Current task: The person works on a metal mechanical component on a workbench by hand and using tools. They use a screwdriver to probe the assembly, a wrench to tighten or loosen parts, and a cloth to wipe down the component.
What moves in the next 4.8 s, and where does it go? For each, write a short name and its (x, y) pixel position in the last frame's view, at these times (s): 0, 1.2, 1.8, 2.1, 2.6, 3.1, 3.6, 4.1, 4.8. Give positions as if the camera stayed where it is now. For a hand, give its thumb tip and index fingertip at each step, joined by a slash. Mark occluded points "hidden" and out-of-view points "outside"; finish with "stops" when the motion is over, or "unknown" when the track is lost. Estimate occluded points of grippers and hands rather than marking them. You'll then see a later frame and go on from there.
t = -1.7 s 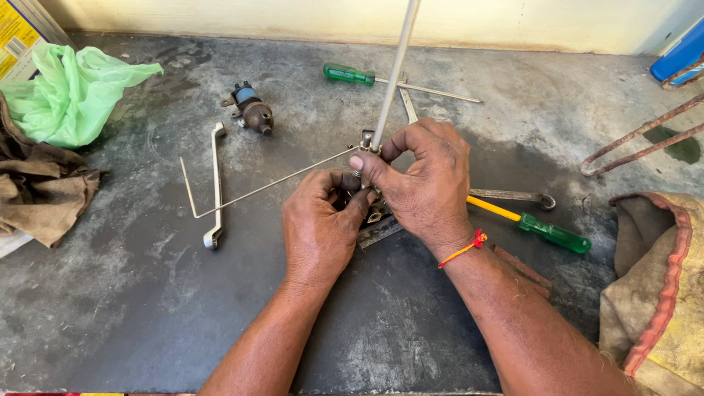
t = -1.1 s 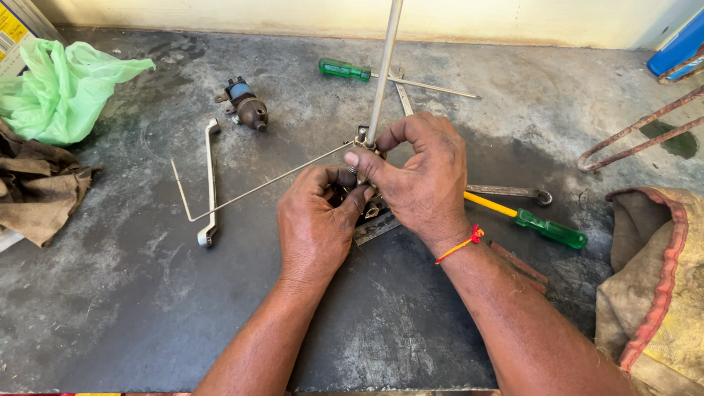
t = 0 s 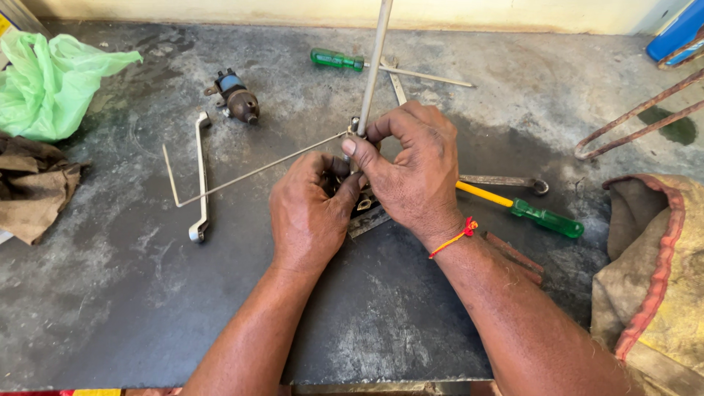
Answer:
long metal tube with end nuts: (375, 61) (414, 50) (412, 54) (417, 53) (404, 54) (394, 58) (401, 57) (394, 58) (387, 53)
right hand: (345, 143)/(373, 144) (357, 139)/(370, 132) (363, 135)/(374, 117) (360, 132)/(376, 114) (354, 139)/(368, 118) (352, 144)/(367, 125) (351, 143)/(378, 138) (340, 147)/(376, 142) (353, 138)/(374, 138)

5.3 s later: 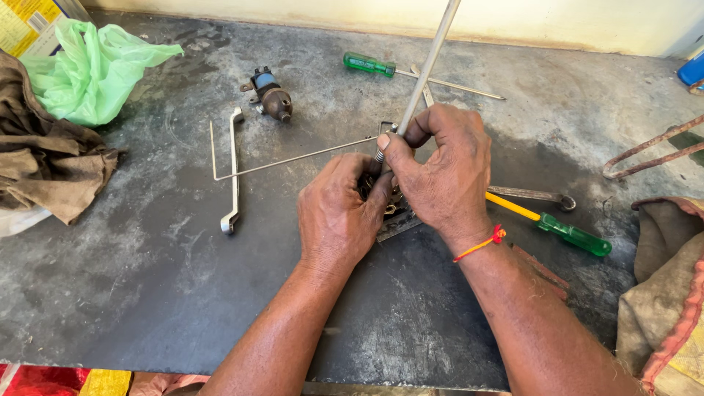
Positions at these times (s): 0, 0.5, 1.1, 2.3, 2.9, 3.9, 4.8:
long metal tube with end nuts: (429, 62) (441, 49) (438, 52) (421, 94) (385, 77) (392, 55) (394, 50)
left hand: (392, 179)/(374, 172) (390, 180)/(371, 172) (391, 182)/(373, 174) (404, 208)/(381, 151) (410, 199)/(372, 157) (412, 197)/(368, 161) (412, 212)/(372, 156)
right hand: (386, 141)/(413, 147) (384, 144)/(416, 153) (381, 143)/(415, 153) (385, 144)/(408, 153) (373, 145)/(397, 136) (378, 142)/(378, 132) (373, 151)/(388, 146)

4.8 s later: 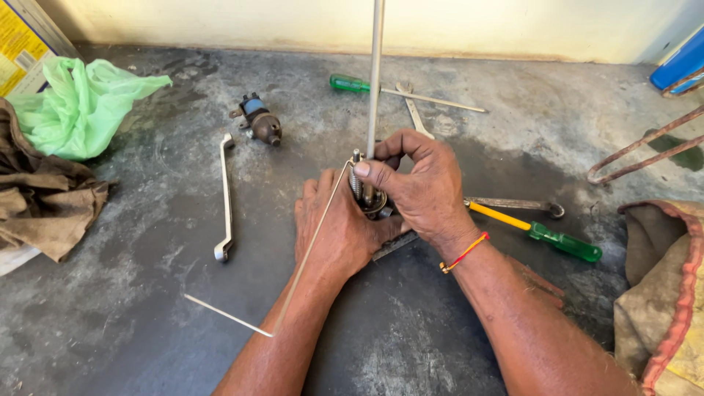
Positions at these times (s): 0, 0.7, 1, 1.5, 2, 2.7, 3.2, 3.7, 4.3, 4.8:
long metal tube with end nuts: (375, 75) (383, 59) (378, 64) (375, 66) (381, 70) (375, 76) (380, 74) (376, 70) (376, 73) (381, 73)

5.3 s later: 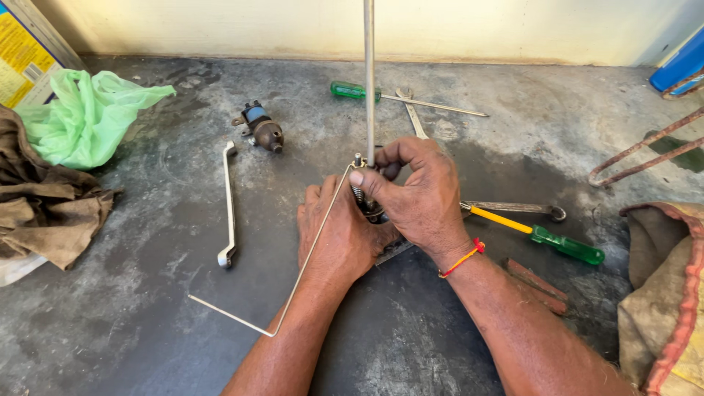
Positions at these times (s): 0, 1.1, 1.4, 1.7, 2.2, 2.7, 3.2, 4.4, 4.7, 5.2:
long metal tube with end nuts: (370, 77) (374, 84) (372, 82) (373, 72) (378, 64) (376, 73) (379, 77) (376, 70) (378, 71) (382, 79)
right hand: (359, 177)/(380, 168) (357, 175)/(366, 163) (361, 173)/(369, 164) (359, 175)/(371, 162) (362, 177)/(382, 171) (370, 176)/(366, 167) (367, 175)/(377, 165) (364, 172)/(369, 162) (360, 179)/(368, 162) (363, 182)/(375, 170)

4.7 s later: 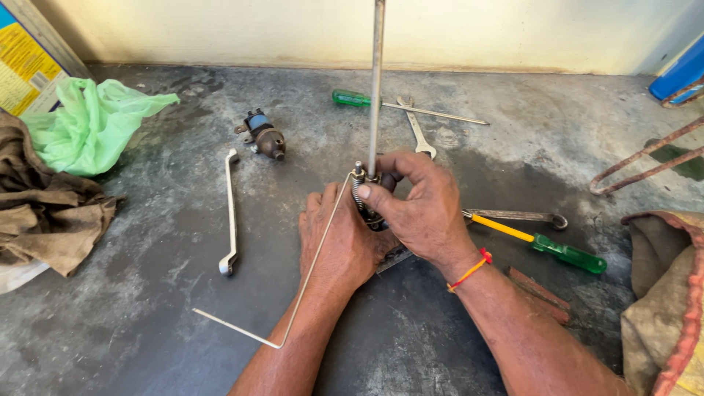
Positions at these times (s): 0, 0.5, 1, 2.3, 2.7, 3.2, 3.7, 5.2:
metal assembly with spring and bent wire: (367, 206) (367, 207) (368, 206) (369, 203) (368, 200) (355, 197) (361, 199) (367, 197)
long metal tube with end nuts: (376, 82) (380, 90) (374, 89) (372, 93) (373, 90) (332, 80) (358, 79) (384, 68)
dark ring wrench: (504, 215) (504, 215) (504, 215) (504, 215) (504, 215) (504, 215) (504, 215) (478, 218)
left hand: (393, 230)/(363, 189) (391, 231)/(355, 194) (398, 229)/(354, 198) (394, 231)/(357, 193) (400, 234)/(362, 201) (397, 227)/(357, 205) (399, 229)/(355, 194) (391, 206)/(367, 194)
right hand: (359, 188)/(367, 171) (363, 191)/(375, 179) (362, 187)/(378, 181) (368, 186)/(376, 176) (381, 169)/(387, 148) (444, 136)/(448, 121) (387, 174)/(385, 155) (494, 219)/(489, 207)

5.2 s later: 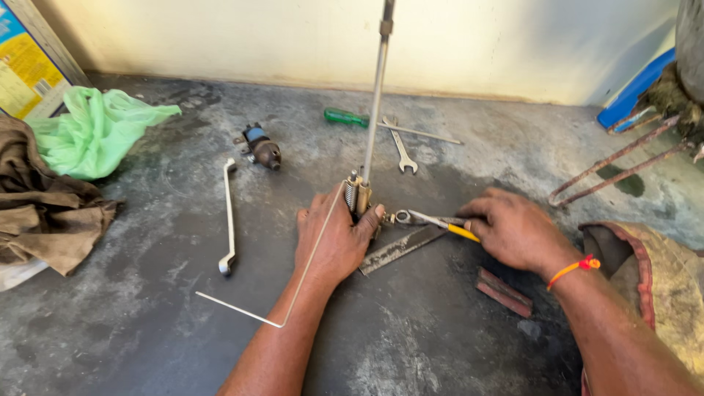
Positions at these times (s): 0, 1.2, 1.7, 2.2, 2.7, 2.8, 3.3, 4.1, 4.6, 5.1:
long metal tube with end nuts: (377, 90) (378, 111) (391, 101) (409, 103) (405, 105) (408, 108) (407, 110) (414, 118) (383, 104) (368, 97)
dark ring wrench: (456, 221) outside (473, 113) (439, 164) (433, 215) (431, 218) (417, 263) (472, 166) outside (421, 194)
right hand: (469, 224)/(466, 214) (499, 35)/(472, 7) (459, 140)/(432, 121) (428, 182)/(414, 168) (420, 223)/(421, 214) (417, 221)/(415, 216) (403, 240)/(392, 253) (454, 158)/(446, 155) outside (416, 200)/(413, 186)

